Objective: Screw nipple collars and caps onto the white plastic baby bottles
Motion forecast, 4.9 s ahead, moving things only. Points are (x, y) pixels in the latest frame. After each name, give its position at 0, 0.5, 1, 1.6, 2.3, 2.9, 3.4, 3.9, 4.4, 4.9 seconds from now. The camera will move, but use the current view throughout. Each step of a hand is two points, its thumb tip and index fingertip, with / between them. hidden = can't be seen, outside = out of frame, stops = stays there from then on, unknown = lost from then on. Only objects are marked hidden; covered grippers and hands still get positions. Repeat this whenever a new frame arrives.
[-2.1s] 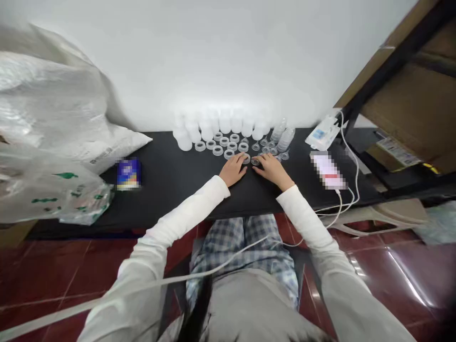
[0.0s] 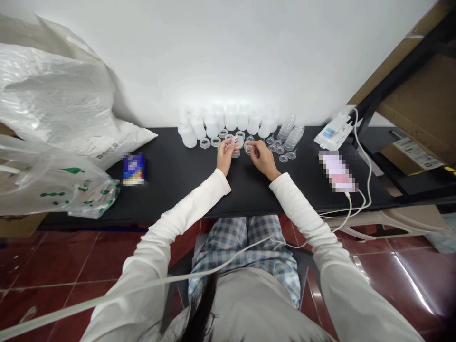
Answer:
translucent screw collar ring: (238, 143) (238, 144) (244, 149) stops
left hand: (234, 140)/(234, 139) (236, 142)/(234, 142) (242, 143)/(242, 145) (244, 145)/(244, 145) (248, 150)/(245, 146) (247, 150)/(242, 147) (247, 150)/(242, 148) (246, 149)/(241, 149) (245, 149)/(237, 146) (246, 150)/(236, 148)

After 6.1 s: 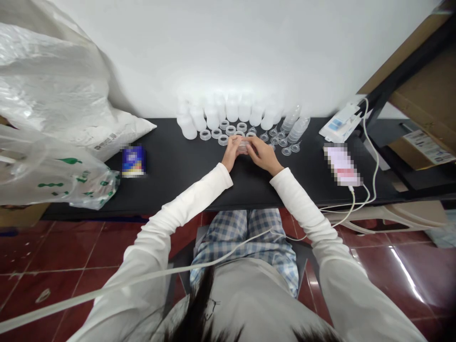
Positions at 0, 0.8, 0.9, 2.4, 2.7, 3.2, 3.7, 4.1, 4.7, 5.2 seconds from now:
translucent screw collar ring: (242, 146) (242, 143) (243, 143) (237, 130) (241, 131) (242, 137) (241, 143) (244, 143) (245, 143) (247, 147)
clear silicone nipple: (243, 145) (243, 143) (243, 143) (239, 131) (244, 132) (247, 139) (248, 141) stops
white plastic baby bottle: (187, 126) (187, 126) (187, 126) (182, 119) (212, 123) (229, 135) (228, 142) (231, 144) (233, 143) (236, 146)
left hand: (241, 135)/(241, 138) (250, 146)/(245, 137) (250, 146)/(246, 137) (187, 118)/(184, 121) (217, 128)/(208, 116) (225, 140)/(232, 127) (223, 149)/(232, 133) (227, 152)/(233, 135) (227, 147)/(235, 133) (230, 149)/(240, 137)
right hand: (245, 147)/(241, 141) (302, 121)/(324, 109) (303, 121)/(323, 110) (235, 136)/(236, 124) (240, 139)/(243, 126) (239, 146)/(239, 132) (240, 148)/(237, 144) (245, 148)/(238, 146) (238, 150)/(243, 139) (246, 138)/(249, 154)

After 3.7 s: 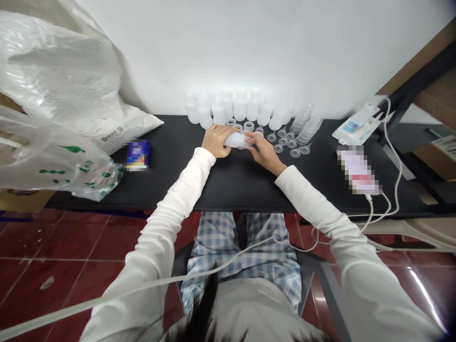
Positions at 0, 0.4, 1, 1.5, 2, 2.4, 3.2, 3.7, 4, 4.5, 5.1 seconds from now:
white plastic baby bottle: (234, 140) (237, 142) (239, 142) (241, 144) (240, 141) (241, 144) (241, 141) (241, 138) (242, 139) (240, 135) (238, 134)
clear dome bottle cap: hidden hidden hidden hidden hidden hidden hidden hidden (316, 122) (314, 118) (311, 114)
left hand: (229, 148)/(238, 132) (232, 151)/(239, 134) (232, 146)/(242, 132) (236, 147)/(246, 136) (233, 146)/(243, 132) (234, 148)/(246, 135) (237, 143)/(247, 130) (238, 142)/(246, 127) (239, 142)/(249, 126) (234, 139)/(244, 123) (231, 140)/(240, 125)
right hand: (246, 147)/(242, 143) (251, 146)/(243, 145) (244, 149)/(249, 138) (253, 137)/(255, 154) (243, 154)/(246, 130) (249, 139)/(254, 151) (247, 142)/(252, 140) (246, 148)/(248, 131) (246, 148)/(252, 135) (288, 116)/(291, 108) (306, 111)/(309, 101)

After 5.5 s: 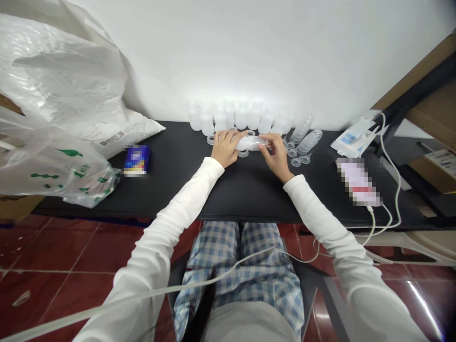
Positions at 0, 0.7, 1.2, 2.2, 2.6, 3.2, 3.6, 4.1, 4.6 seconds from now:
translucent screw collar ring: (256, 143) (255, 154) (252, 150) (181, 107) (174, 111) (178, 114) stops
clear silicone nipple: (261, 143) hidden hidden hidden (172, 105) stops
white plastic baby bottle: (244, 143) (246, 154) (243, 151) (187, 117) (180, 123) (184, 127) stops
clear dome bottle cap: (264, 143) (259, 153) (258, 151) (179, 104) (171, 104) stops
clear silicone nipple: (279, 157) (279, 157) (279, 157) (279, 157) (279, 157) (279, 157) (277, 156) (278, 149) (251, 154)
left hand: (234, 148)/(245, 132) (242, 158)/(250, 145) (242, 155)/(246, 144) (198, 119)/(177, 116) (190, 131)/(173, 124) (246, 154)/(251, 145) (246, 158)/(251, 154) (247, 144)/(247, 141) (245, 139)/(245, 138)
right hand: (259, 145)/(259, 137) (258, 141)/(261, 153) (249, 152)/(250, 147) (254, 148)/(250, 149) (253, 152)/(250, 152) (272, 144)/(276, 150) (274, 147)/(278, 154) (283, 150)/(278, 147) (252, 152)/(248, 151)

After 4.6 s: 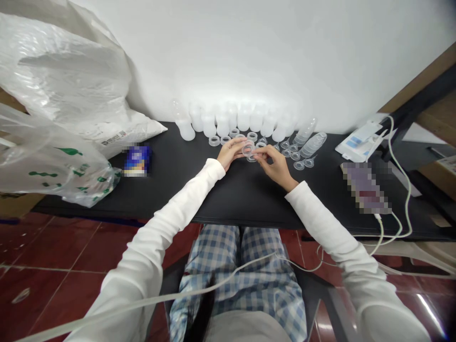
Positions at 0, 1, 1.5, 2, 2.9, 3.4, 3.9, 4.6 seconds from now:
left hand: (247, 141)/(247, 139) (259, 154)/(256, 146) (256, 152)/(252, 144) (256, 152)/(251, 150) (254, 154)/(253, 152) (254, 154)/(251, 147) stops
right hand: (254, 155)/(250, 153) (254, 153)/(259, 147) (255, 150)/(256, 150) (254, 151)/(258, 155) (252, 153)/(258, 158) (256, 152)/(259, 150) stops

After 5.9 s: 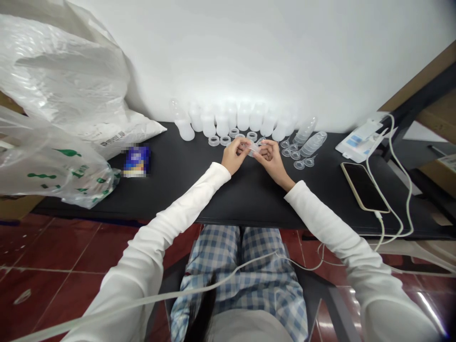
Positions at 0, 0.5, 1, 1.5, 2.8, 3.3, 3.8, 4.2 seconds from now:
translucent screw collar ring: (179, 113) (179, 113) (177, 113) (171, 108) stops
clear silicone nipple: (176, 105) (176, 105) (175, 105) (168, 101) stops
white plastic baby bottle: (185, 128) (185, 128) (184, 125) (178, 121) stops
clear dome bottle cap: (175, 105) (175, 105) (174, 104) (167, 100) stops
translucent screw collar ring: (254, 149) (255, 148) (255, 149) (256, 151) (258, 148) (263, 142) (263, 146) (259, 147)
clear silicone nipple: (256, 149) (259, 148) (260, 149) (261, 151) (262, 149) (269, 144) (269, 147) (266, 148)
white plastic baby bottle: (197, 120) (197, 120) (197, 120) (197, 120) (194, 123) (242, 139) (242, 148) (239, 147)
left hand: (253, 149)/(250, 147) (230, 142)/(236, 133) (195, 135)/(176, 124) (187, 133)/(173, 124) (201, 135)/(190, 129) (236, 148)/(232, 131) (240, 154)/(236, 142) (229, 135)/(229, 146)
right hand: (254, 154)/(260, 146) (256, 152)/(259, 145) (257, 150)/(262, 147) (258, 148)/(261, 150) (260, 147)/(264, 149) (260, 148)/(268, 142) (263, 149)/(265, 147) (261, 152)/(260, 147)

